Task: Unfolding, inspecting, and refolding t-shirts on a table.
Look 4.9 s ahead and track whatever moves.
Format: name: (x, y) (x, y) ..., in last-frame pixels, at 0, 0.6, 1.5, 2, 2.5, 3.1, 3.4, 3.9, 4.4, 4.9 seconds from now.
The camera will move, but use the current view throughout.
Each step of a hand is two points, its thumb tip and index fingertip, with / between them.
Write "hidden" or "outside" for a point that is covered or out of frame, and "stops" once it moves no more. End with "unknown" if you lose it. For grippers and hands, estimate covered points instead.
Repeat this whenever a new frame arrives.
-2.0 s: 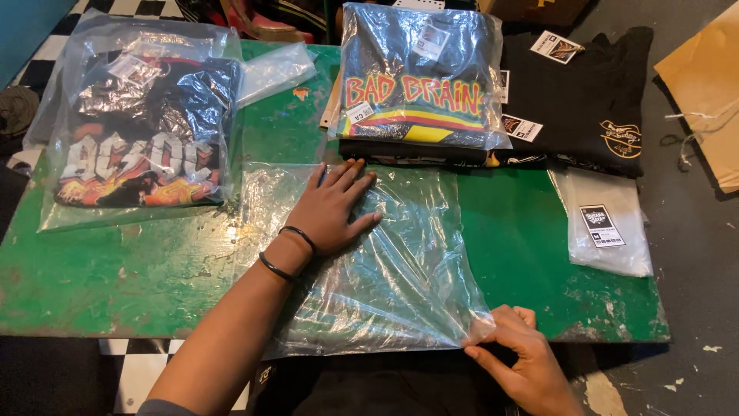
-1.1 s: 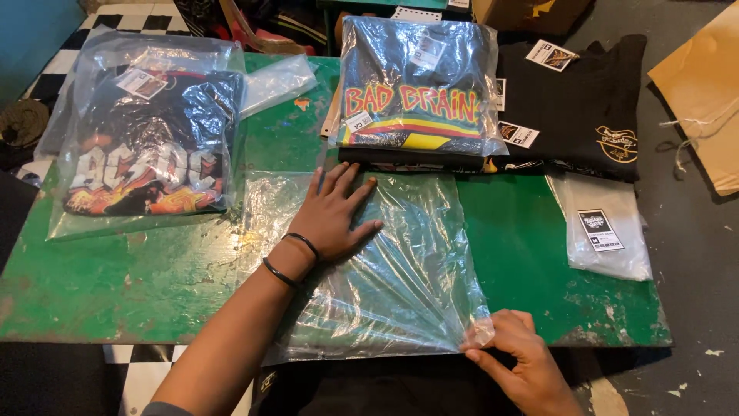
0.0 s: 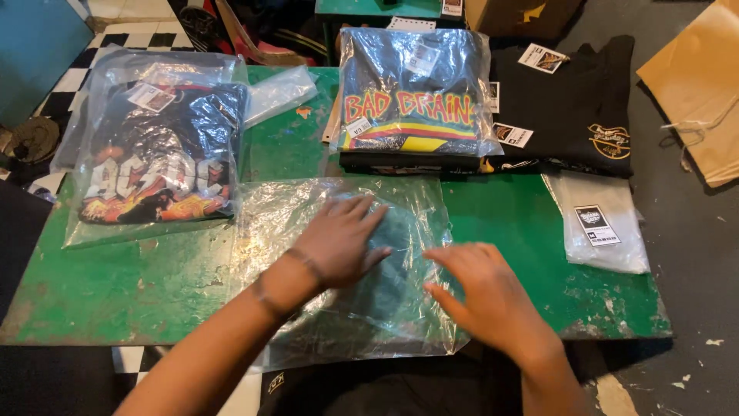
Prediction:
clear plastic bag: (346, 275) (332, 247) stops
black and white paper tags: (596, 225) (596, 225) (590, 209) (587, 200) (531, 130) (522, 128) (522, 128) (522, 128) (517, 134) (517, 112)
left hand: (390, 251)/(386, 206) (417, 206)/(422, 179) (514, 174)/(526, 139) (520, 156)/(527, 123) (516, 153)/(525, 124) (498, 124)/(485, 96) (501, 119)/(484, 98) (503, 120)/(490, 101) (491, 130)/(498, 106) (477, 101)/(476, 89)
right hand: (428, 287)/(426, 257) (459, 231)/(454, 210) (564, 172)/(576, 151) (567, 213)/(592, 185) (533, 146)/(560, 121) (541, 103)/(552, 90) (537, 79)/(553, 56) (555, 80)/(550, 67) (506, 161)/(526, 138) (507, 122)/(516, 119)

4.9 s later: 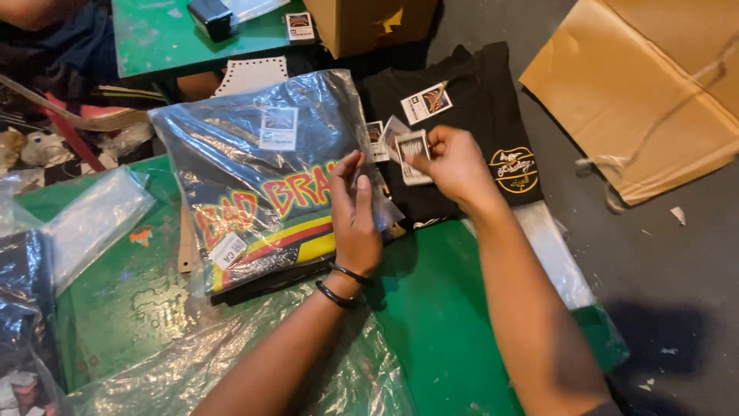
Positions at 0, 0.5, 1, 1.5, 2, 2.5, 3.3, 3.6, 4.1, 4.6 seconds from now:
black and white paper tags: (413, 157) (380, 142) (434, 204) (433, 201) (441, 197) (435, 196) (431, 198) (431, 199) (428, 191) (424, 191)
left hand: (363, 176)/(358, 154) (359, 180)/(349, 152) (420, 209)/(423, 170) (420, 204)/(407, 162) (424, 203)/(420, 181) (416, 197)/(415, 176) (414, 202)/(423, 173) (414, 198)/(423, 170) (412, 197)/(414, 161) (410, 199)/(409, 162)
right hand: (407, 163)/(415, 155) (379, 155)/(390, 144) (432, 214)/(436, 196) (432, 198)/(433, 195) (441, 193)/(445, 189) (438, 192)/(443, 184) (434, 198)/(443, 188) (433, 199)/(439, 186) (417, 215)/(436, 172) (411, 225)/(435, 167)

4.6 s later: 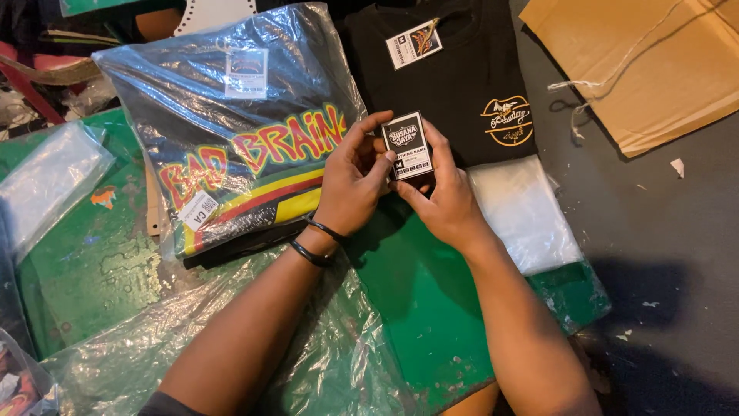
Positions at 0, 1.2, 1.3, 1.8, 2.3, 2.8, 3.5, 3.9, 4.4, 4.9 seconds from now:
black and white paper tags: (408, 147) (377, 129) stops
dark t-shirt with round mountain logo: (439, 79) (439, 79) (439, 79) (437, 76) (448, 86) (437, 73) (517, 189) (547, 286) (535, 294) (526, 316)
left hand: (392, 155)/(391, 114) (415, 188)/(418, 145) (410, 184)/(415, 151) (414, 162)/(404, 137) (423, 189)/(412, 156) (436, 168)/(414, 125) (421, 137)/(404, 112) (444, 190)/(450, 156) (491, 240)/(499, 208) outside/(491, 346)
right hand: (394, 184)/(420, 119) (504, 140)/(543, 115) (497, 147)/(552, 129) (444, 136)/(439, 134) (501, 118)/(520, 127) (435, 143)/(475, 115) (541, 207)/(577, 172) (570, 333)/(607, 302) (590, 334)/(599, 312) (543, 374)/(576, 339)

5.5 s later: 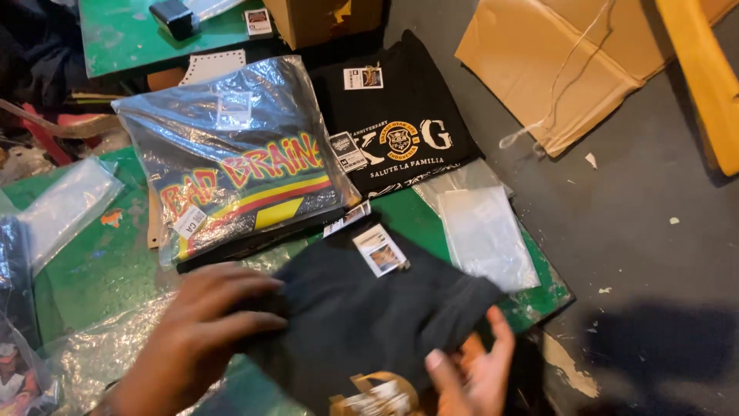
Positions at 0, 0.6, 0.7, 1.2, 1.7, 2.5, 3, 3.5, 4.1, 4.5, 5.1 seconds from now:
dark t-shirt with round mountain logo: (369, 324) (303, 343) (298, 341) (311, 341) (229, 148) stops
black KOG anniversary t-shirt: (393, 121) (393, 121) (393, 121) (393, 121) (393, 121) (393, 121) (389, 106) (390, 104) (386, 107) (387, 100) (392, 105)
left hand: (245, 315)/(279, 321) (206, 336)/(180, 295) (203, 336)/(175, 296) (220, 351)/(216, 324) (186, 231)/(179, 208) (333, 245)/(333, 249) (404, 190)/(395, 155) (397, 179)/(394, 171) (398, 182)/(391, 153) (397, 179)/(390, 152) (403, 183)/(408, 151)
right hand: (432, 357)/(487, 308) (395, 313)/(409, 280) (385, 326)/(407, 285) (391, 327)/(407, 291) (259, 61)/(290, 28) (408, 146)/(420, 120) (430, 141)/(464, 107) (442, 140)/(466, 118) (435, 139)/(454, 107) (404, 134)/(393, 119) (441, 127)/(484, 125)

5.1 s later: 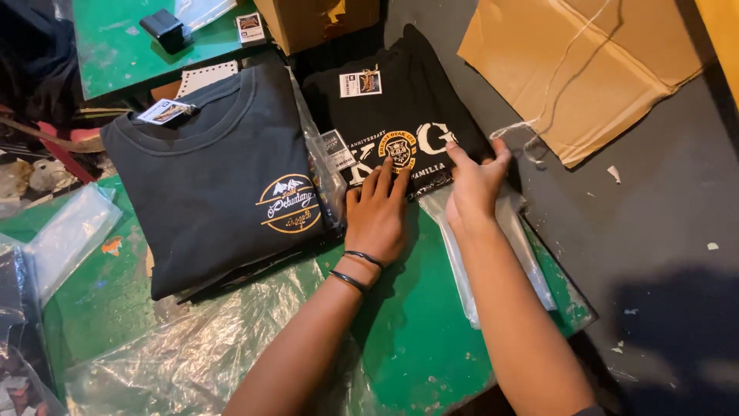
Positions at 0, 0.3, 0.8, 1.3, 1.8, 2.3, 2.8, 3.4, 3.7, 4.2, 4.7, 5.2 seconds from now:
black KOG anniversary t-shirt: (390, 118) (385, 113) (369, 97) (348, 89) (384, 113) (379, 114) (380, 118) (426, 152) (462, 292) (499, 329) (478, 356) (390, 296)
left hand: (403, 202)/(408, 169) (423, 186)/(396, 145) (356, 161)/(355, 139) (330, 154)/(330, 139) (413, 169)/(411, 150) (398, 156)/(396, 140) (402, 162)/(394, 140) (360, 180)/(354, 157) (371, 251)/(342, 171) (393, 292)/(382, 266) (356, 347)/(365, 318) (317, 296)/(304, 260)
right hand: (443, 140)/(492, 133) (421, 144)/(438, 123) (438, 138)/(441, 123) (449, 135)/(448, 126) (476, 125)/(459, 116) (432, 135)/(430, 133) (431, 136)/(441, 122) (442, 130)/(485, 86) (502, 272)/(520, 206) (564, 284)/(577, 222) (550, 340)/(527, 273) (441, 252)/(462, 232)

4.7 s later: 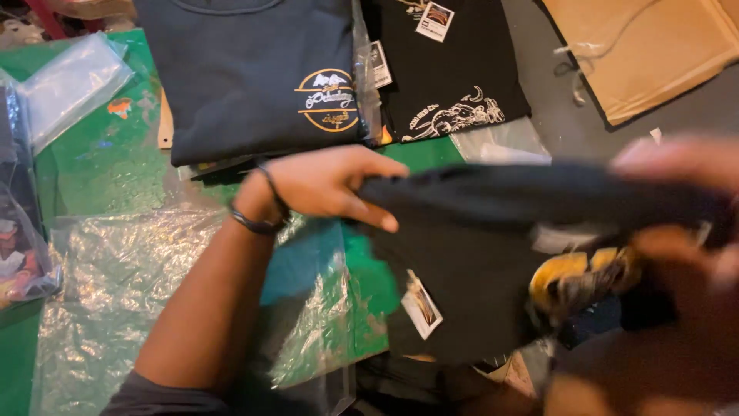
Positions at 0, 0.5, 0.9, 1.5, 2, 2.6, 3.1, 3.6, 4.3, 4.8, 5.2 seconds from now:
clear plastic bag: (191, 312) (191, 312) (191, 312) (191, 312) (191, 312) (149, 356) (99, 220) (207, 200) (207, 181) (212, 176) (199, 183)
black KOG anniversary t-shirt: (520, 254) (407, 218) (432, 195) (359, 249) (337, 257) stops
left hand: (397, 234)/(406, 212) (344, 197)/(331, 163) (344, 189)/(346, 158) (329, 152)/(288, 110) (245, 233)/(231, 198) (176, 333)/(177, 328) outside (116, 171)/(163, 163) (99, 194)/(99, 191) (103, 187)/(114, 183) (89, 242)/(102, 244)
right hand: (609, 236)/(612, 168) (468, 182)/(488, 171) (543, 188)/(542, 199) (360, 267)/(373, 220) (306, 318)/(294, 263) (315, 313)/(306, 257) (240, 260)/(244, 151) (280, 156)/(282, 107) (315, 166)/(308, 108) (322, 131)/(321, 120) (357, 145)/(360, 136)

